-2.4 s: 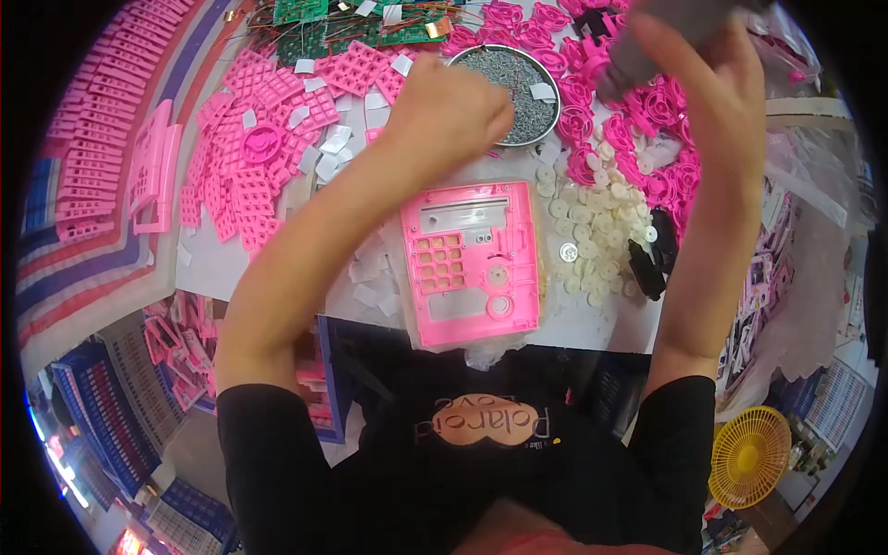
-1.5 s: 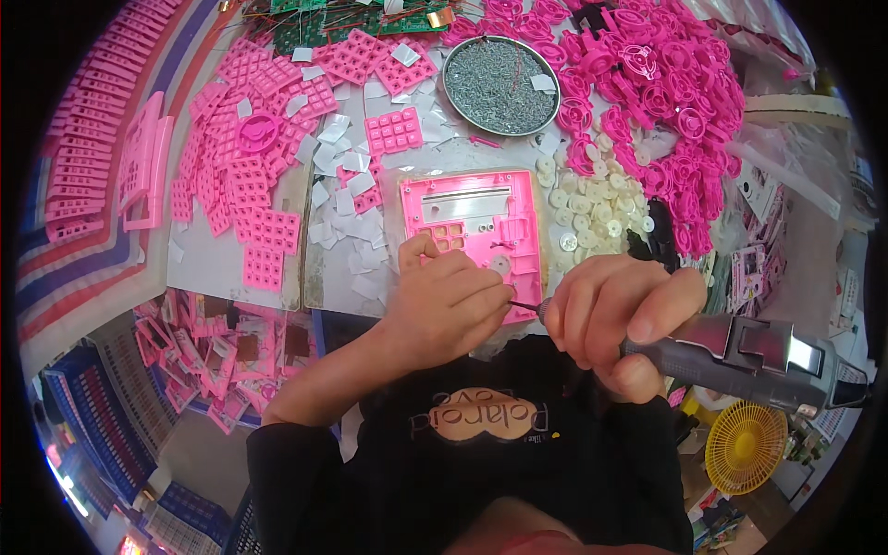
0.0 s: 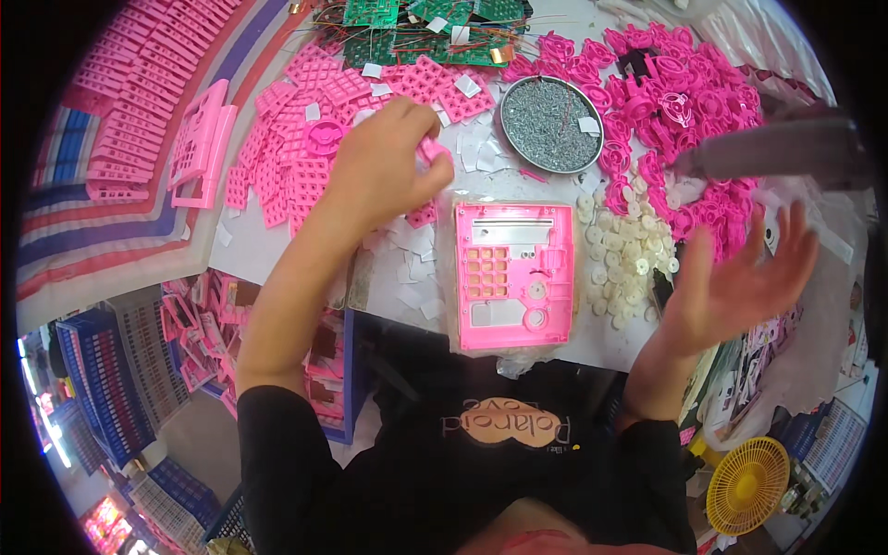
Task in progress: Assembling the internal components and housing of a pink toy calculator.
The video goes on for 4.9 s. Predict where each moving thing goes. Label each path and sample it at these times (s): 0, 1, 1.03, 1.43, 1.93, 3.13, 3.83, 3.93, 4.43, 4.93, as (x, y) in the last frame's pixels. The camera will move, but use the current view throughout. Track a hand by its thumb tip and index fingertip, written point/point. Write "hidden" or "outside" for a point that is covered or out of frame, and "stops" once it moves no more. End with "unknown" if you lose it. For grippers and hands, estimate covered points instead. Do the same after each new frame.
pink button keypad: (430, 150) (478, 272) (470, 270) hidden hidden (486, 276) stops
brown-backed circuit board with wires: hidden hidden hidden hidden outside (524, 244) (471, 185) (436, 180) (459, 208) (409, 208)
left hand: (440, 160)/(435, 133) (410, 278)/(405, 258) (409, 273)/(404, 254) (339, 45)/(327, 49) outside (438, 306)/(418, 318) (446, 240)/(433, 192) (403, 220)/(403, 181) (416, 212)/(447, 188) (390, 229)/(423, 200)
right hand: (686, 213)/(775, 187) (494, 316)/(483, 254) (491, 330)/(480, 260) (478, 364)/(475, 271) (482, 357)/(473, 275) (516, 227)/(541, 150) (486, 242)/(516, 156) (480, 269)/(483, 193) (525, 223)/(530, 207) (520, 270)/(527, 260)

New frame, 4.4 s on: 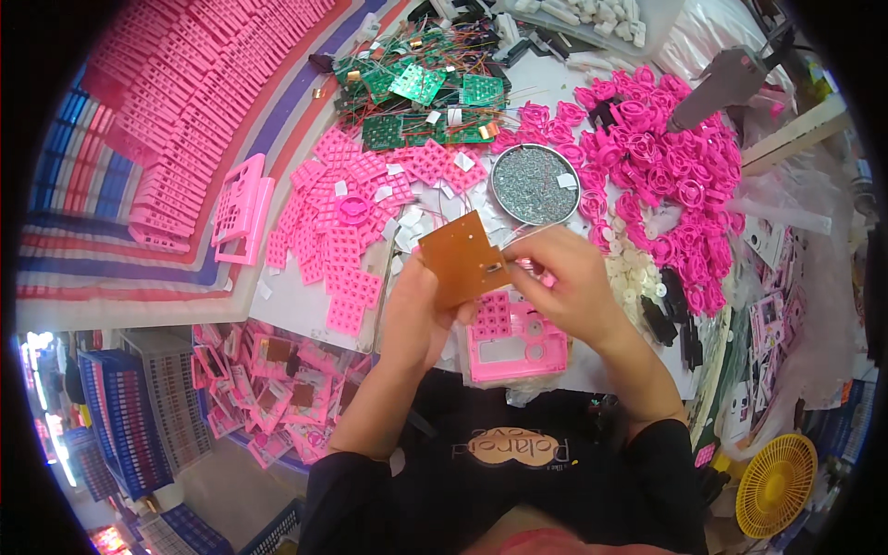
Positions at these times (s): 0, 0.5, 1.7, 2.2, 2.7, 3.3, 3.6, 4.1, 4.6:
brown-backed circuit board with wires: (462, 259) (429, 260) (424, 261) (429, 270) (434, 283) (535, 370) (520, 356) (485, 307) (487, 302)
left hand: (429, 264)/(453, 246) (411, 280)/(435, 256) (398, 284)/(420, 250) (401, 292)/(430, 252) (417, 301)/(416, 256) (499, 386)/(513, 365) (495, 407)/(508, 359) (455, 390)/(455, 352) (492, 379)/(490, 340)
right hand: (513, 267)/(515, 253) (514, 305)/(518, 296) (501, 296)/(482, 293) (494, 272)/(467, 245) (541, 266)/(494, 255) (633, 397)/(644, 336) (533, 358)/(516, 333) (503, 317)/(495, 285) (518, 354)/(508, 314)

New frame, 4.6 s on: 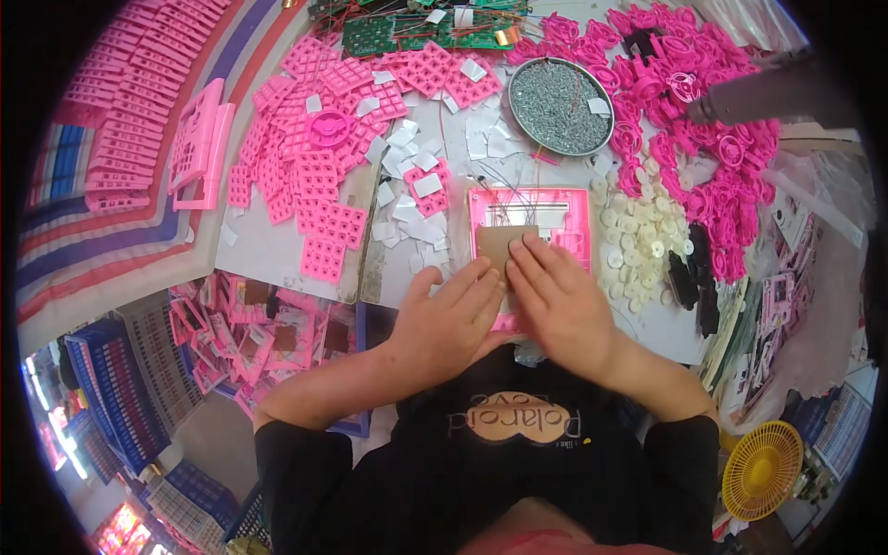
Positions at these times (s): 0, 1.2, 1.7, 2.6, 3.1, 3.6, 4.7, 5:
grey electric screwdriver: (774, 94) (774, 94) (774, 94) (667, 303) (665, 280) (760, 246) (744, 321) (747, 291)
left hand: (497, 333)/(497, 287) (564, 119)/(548, 112) (509, 285)/(509, 279) (516, 286)/(511, 276) (512, 287)/(512, 279) (526, 100)/(527, 98) (535, 279)/(534, 270) (548, 136)/(542, 123)
right hand: (530, 307)/(522, 259) (531, 310)/(518, 263) (807, 163)/(800, 115) (545, 306)/(562, 257) (529, 257)/(548, 230) (656, 246)/(667, 181) (621, 327)/(642, 275) (643, 285)/(656, 231)

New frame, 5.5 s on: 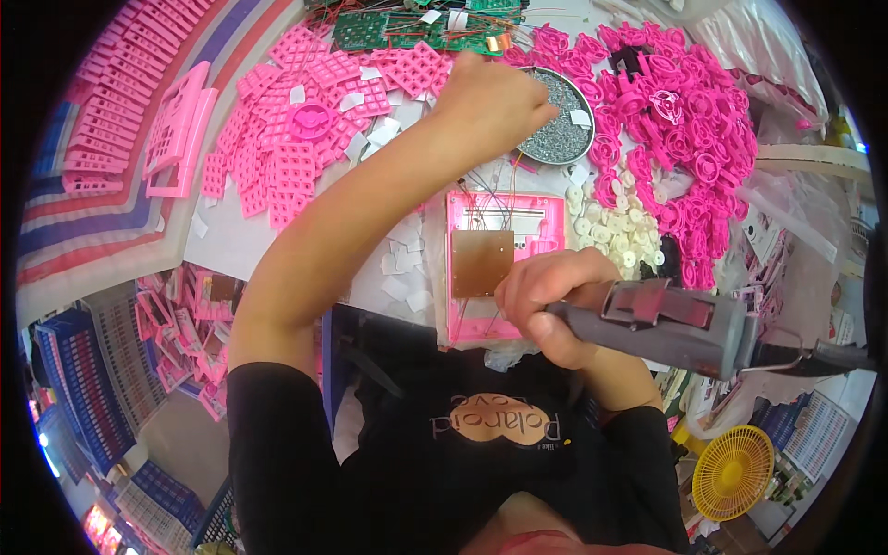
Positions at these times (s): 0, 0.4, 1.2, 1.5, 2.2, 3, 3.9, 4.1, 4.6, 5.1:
grey electric screwdriver: (655, 325) (600, 366) (621, 263) (584, 272) (773, 132) stops
left hand: (533, 117)/(519, 119) (458, 281)/(459, 270) (489, 344)/(487, 326) (486, 343)/(485, 340) (470, 289)/(474, 287) (463, 283)/(476, 266) (467, 281)/(469, 274) (467, 295)/(471, 282) (459, 326)/(476, 309) (437, 349)/(431, 341)
right hand: (526, 326)/(538, 292) (478, 335)/(495, 318) (478, 268)/(499, 231) (451, 266)/(465, 251) (496, 280)/(475, 243) (510, 274)/(502, 247) (492, 306)/(494, 293) (494, 317)/(490, 303) (491, 326)/(488, 309) (499, 333)/(486, 312)

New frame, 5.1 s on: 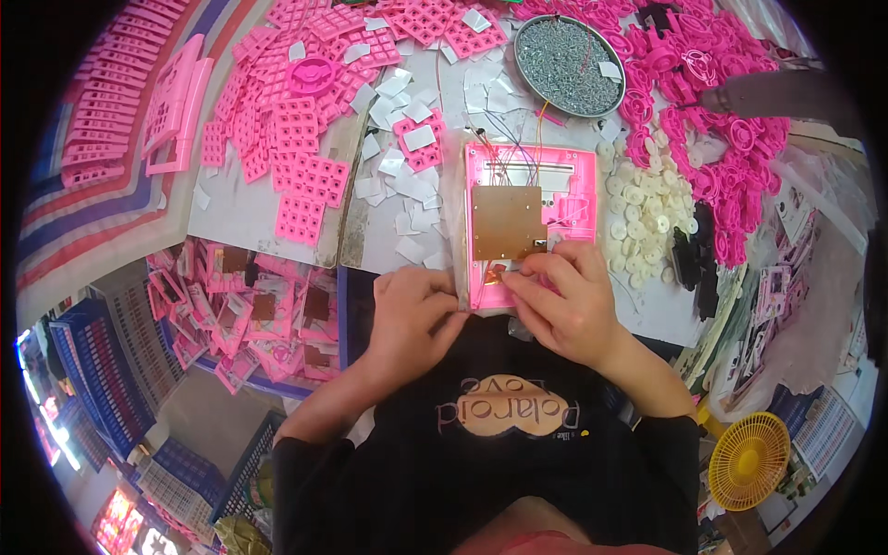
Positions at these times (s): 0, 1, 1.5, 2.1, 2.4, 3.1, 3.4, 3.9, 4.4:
left hand: (457, 314)/(450, 306) (494, 296)/(510, 283) (485, 268)/(482, 232) (519, 310)/(535, 298) (515, 316)/(543, 300) (518, 326)/(556, 302) (510, 284)/(535, 269) (473, 129)/(470, 109) (500, 144)/(503, 135)
right hand: (524, 299)/(510, 275) (540, 290)/(540, 258) (560, 281)/(557, 264) (567, 317)/(560, 304) (571, 305)/(566, 288) (571, 250)/(567, 220) (526, 163)/(542, 165) (504, 238)/(492, 211) (508, 251)/(489, 216)

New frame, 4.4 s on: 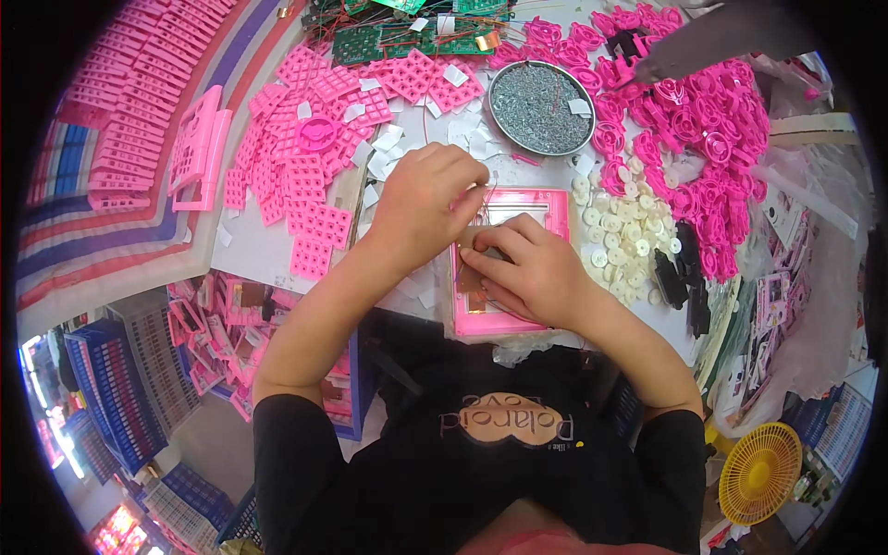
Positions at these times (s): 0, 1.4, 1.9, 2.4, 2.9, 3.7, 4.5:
left hand: (478, 190)/(478, 181) (499, 218)/(508, 183) (496, 198)/(500, 188) (509, 231)/(511, 227) (514, 239)/(514, 226) (513, 224)/(510, 214) (518, 218)/(516, 206)
right hand: (492, 285)/(472, 254) (521, 221)/(518, 196) (536, 232)/(538, 223) (534, 277)/(539, 270) (539, 271)/(540, 259) (542, 262)/(534, 249) (532, 256)/(522, 233)

